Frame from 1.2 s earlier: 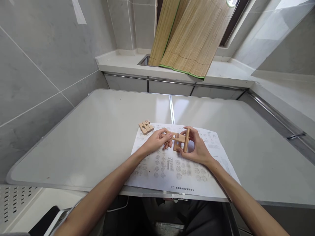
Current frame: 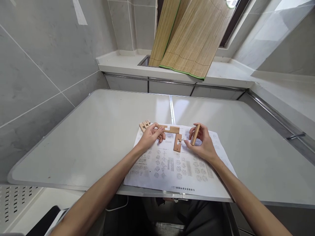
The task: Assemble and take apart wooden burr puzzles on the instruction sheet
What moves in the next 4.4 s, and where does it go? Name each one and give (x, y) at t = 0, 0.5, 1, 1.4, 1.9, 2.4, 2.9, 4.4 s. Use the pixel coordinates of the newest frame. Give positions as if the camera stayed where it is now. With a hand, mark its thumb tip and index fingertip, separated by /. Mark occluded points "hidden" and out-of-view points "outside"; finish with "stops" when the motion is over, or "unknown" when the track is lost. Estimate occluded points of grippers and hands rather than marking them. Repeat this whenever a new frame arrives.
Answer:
flat wooden plank with closed slot: (195, 134) (187, 138) (186, 138) (187, 140) (185, 144) (185, 144) (180, 146) (168, 139)
flat wooden plank with side notch: (170, 129) (168, 145) (168, 146) (168, 147) (169, 148) (169, 149) (168, 152) hidden
flat wooden plank with side notch: (178, 143) (178, 143) (178, 143) (178, 143) (178, 143) (178, 143) (174, 147) (166, 144)
left hand: (166, 126)/(163, 130) (171, 132)/(163, 140) (170, 135)/(165, 139) (170, 138)/(167, 140) (170, 138)/(167, 139) (171, 138)/(167, 140) (175, 142)/(174, 140) (176, 142)/(167, 137)
right hand: (185, 142)/(193, 125) (179, 147)/(183, 129) (179, 148)/(181, 129) (182, 151)/(181, 131) (181, 155)/(180, 133) (181, 155)/(179, 133) (178, 157)/(176, 135) (183, 138)/(182, 135)

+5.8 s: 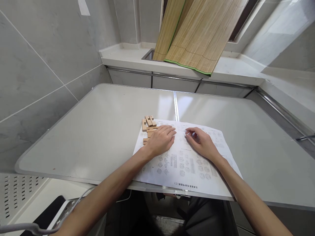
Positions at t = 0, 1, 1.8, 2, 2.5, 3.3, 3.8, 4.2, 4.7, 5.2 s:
small notched wooden bar: (148, 121) (148, 121) (148, 121) (148, 121) (148, 121) (148, 121) (148, 121) (150, 118) (149, 119) (143, 116)
left hand: (174, 136)/(177, 134) (177, 142)/(180, 145) (177, 142)/(180, 144) (177, 142)/(180, 144) (177, 142)/(180, 144) (173, 133)/(177, 134) (144, 111)/(147, 111) (151, 116)/(148, 112) (156, 119)/(153, 114) (150, 116)/(144, 111)

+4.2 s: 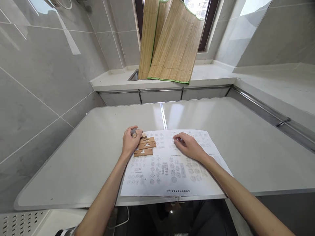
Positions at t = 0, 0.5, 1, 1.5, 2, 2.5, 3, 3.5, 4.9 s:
small notched wooden bar: hidden hidden hidden hidden hidden hidden (161, 155) (160, 153) (165, 147)
small notched wooden bar: (139, 134) (140, 134) (134, 132) (130, 131) (165, 154) (163, 156) stops
small notched wooden bar: (144, 134) hidden hidden hidden (173, 154) (174, 158) (173, 156) (172, 150) (171, 145)
left hand: (141, 131)/(138, 128) (146, 133)/(143, 129) (140, 131)/(135, 128) (139, 129)/(132, 127) (178, 165)/(177, 147) (180, 169)/(178, 151) (169, 171)/(168, 147) (167, 166)/(164, 147) (172, 154)/(169, 138)
right hand: (176, 141)/(173, 141) (176, 140)/(174, 140) (176, 140)/(174, 140) (176, 140)/(174, 140) (176, 139)/(174, 140) (176, 140)/(174, 140) (175, 166)/(170, 146) (172, 160)/(171, 146) (176, 150)/(169, 141)

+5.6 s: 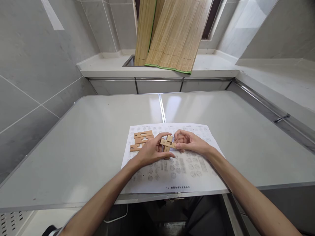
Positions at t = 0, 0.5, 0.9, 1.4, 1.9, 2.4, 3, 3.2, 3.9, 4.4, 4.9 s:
small notched wooden bar: (168, 144) (169, 144) (171, 144) (163, 133) (161, 133) (161, 132) (162, 132) (162, 132) (161, 132) (159, 130) (161, 133)
small notched wooden bar: (167, 157) (167, 157) (167, 157) (167, 157) (167, 157) (165, 145) (164, 146) (165, 148) (169, 136) (173, 128) (171, 129)
small notched wooden bar: (168, 144) (169, 141) (170, 140) (162, 131) (160, 129) (160, 128) (160, 129) (160, 129) (160, 128) (158, 128) (160, 130)
left hand: (175, 156)/(171, 137) (171, 144)/(173, 136) (177, 157)/(173, 136) (170, 142)/(163, 127) (168, 139)/(161, 126) (168, 137)/(160, 125) (168, 137)/(161, 126) (168, 137)/(161, 126) (168, 138)/(161, 125) (167, 137)/(159, 124) (167, 139)/(160, 126)
right hand: (175, 147)/(176, 141) (175, 142)/(177, 140) (176, 140)/(178, 139) (174, 138)/(175, 139) (165, 165)/(171, 151) (165, 153)/(169, 147) (163, 157)/(166, 149) (164, 156)/(167, 150) (169, 140)/(168, 134) (174, 132)/(171, 129) (173, 134)/(170, 129)

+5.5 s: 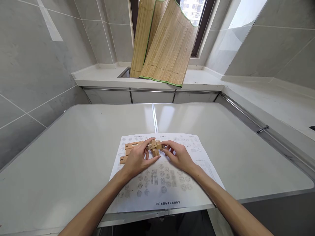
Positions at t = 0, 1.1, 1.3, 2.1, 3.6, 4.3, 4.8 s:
flat wooden plank with closed slot: (133, 145) (133, 145) (133, 145) (139, 147) (145, 156) stops
flat wooden plank with side notch: (125, 159) (125, 159) (125, 159) (135, 161) (138, 173) stops
flat wooden plank with side notch: (129, 151) (129, 151) (129, 151) (140, 152) (144, 162) (145, 162) (147, 162)
small notched wooden bar: (155, 148) (159, 150) (160, 152) (182, 134) (186, 135) stops
small notched wooden bar: (158, 146) (160, 152) (160, 155) (181, 133) (186, 134) stops
small notched wooden bar: (154, 145) (157, 151) (157, 153) (182, 135) (186, 135) stops
left hand: (159, 156)/(155, 139) (164, 161)/(162, 142) (163, 162)/(164, 143) (138, 140)/(136, 143) (143, 143)/(140, 154) (146, 144)/(140, 155) (146, 144)/(141, 155)
right hand: (164, 150)/(159, 145) (162, 148)/(162, 153) (163, 149)/(168, 157) (185, 132)/(188, 142) (172, 144)/(172, 146) (153, 178)/(143, 175) (152, 178)/(142, 178)

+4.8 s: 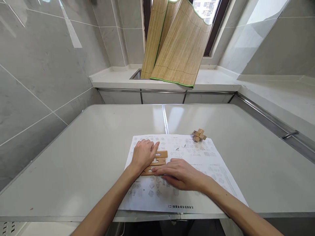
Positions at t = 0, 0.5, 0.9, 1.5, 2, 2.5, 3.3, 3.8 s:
flat wooden plank with closed slot: (159, 154) (155, 147) (154, 146) (149, 136) (158, 138) (160, 139) (162, 139) (162, 141)
flat wooden plank with side notch: (152, 170) (164, 163) (168, 157) (172, 154) (168, 148) stops
flat wooden plank with side notch: (158, 161) (155, 155) (152, 157) (153, 156) hidden hidden hidden hidden
left hand: (157, 143)/(152, 154) (151, 137)/(147, 149) (150, 135)/(146, 149) (149, 133)/(155, 138) (159, 143)/(164, 140) (160, 146)/(166, 133) (160, 147)/(166, 134) (161, 146)/(168, 135)
right hand: (163, 177)/(154, 176) (167, 167)/(165, 159) (171, 161)/(171, 155) (172, 156)/(174, 153) (174, 151)/(173, 146) (173, 151)/(176, 148) stops

